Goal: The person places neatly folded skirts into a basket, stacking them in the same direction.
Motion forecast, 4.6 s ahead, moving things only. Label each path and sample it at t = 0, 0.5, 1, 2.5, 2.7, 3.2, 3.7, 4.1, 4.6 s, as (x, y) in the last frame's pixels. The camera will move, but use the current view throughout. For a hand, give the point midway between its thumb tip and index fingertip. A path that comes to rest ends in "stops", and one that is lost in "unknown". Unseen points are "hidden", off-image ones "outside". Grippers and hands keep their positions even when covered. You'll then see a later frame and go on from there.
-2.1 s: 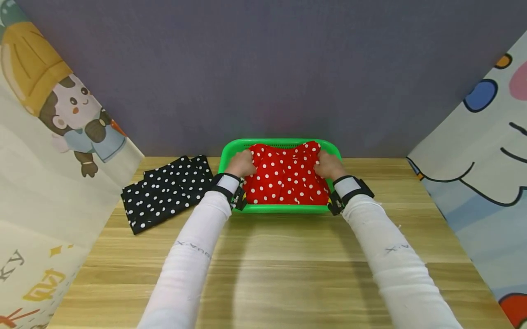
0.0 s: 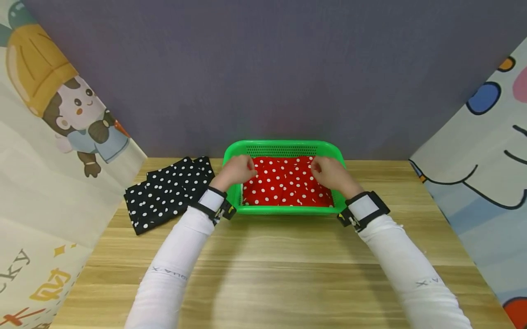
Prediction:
black polka-dot skirt: (167, 195) (167, 195) (167, 195) (170, 192) (169, 191) (170, 195) (170, 207) (169, 216) (170, 232)
left hand: (256, 171) (250, 185) (237, 205) (184, 189) (185, 187) (187, 194) (184, 212) (184, 223) (185, 241)
right hand: (316, 171) (327, 185) (331, 209) (317, 242) (316, 242) (312, 244) (303, 251) (298, 253) (297, 254)

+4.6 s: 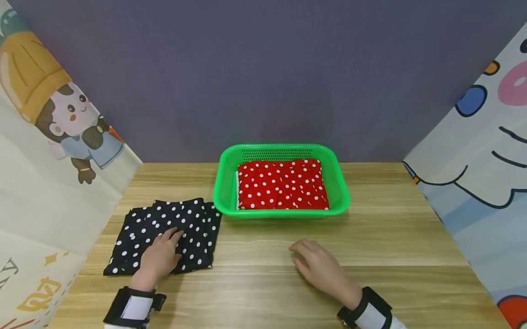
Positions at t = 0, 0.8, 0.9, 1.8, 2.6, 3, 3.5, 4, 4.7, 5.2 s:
black polka-dot skirt: (166, 237) (191, 261) (196, 263) (239, 265) (269, 266) (279, 266) (288, 265) stops
left hand: (181, 246) (206, 273) (212, 276) (260, 282) (236, 262) (241, 264) (250, 264) (248, 257) stops
right hand: (293, 256) (283, 260) (281, 262) (277, 269) (307, 271) (317, 270) (325, 268) (334, 251) (338, 254) (334, 255)

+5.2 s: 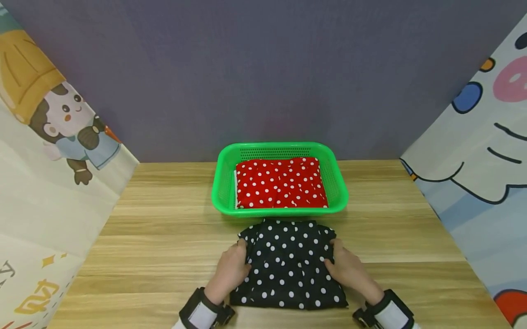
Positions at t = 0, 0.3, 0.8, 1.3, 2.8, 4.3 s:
black polka-dot skirt: (287, 264) (288, 265) (288, 265) (289, 259) (286, 203) (281, 170)
left hand: (248, 259) (248, 259) (246, 264) (244, 262) (245, 199) (243, 165)
right hand: (333, 253) (333, 253) (335, 253) (339, 248) (334, 190) (320, 154)

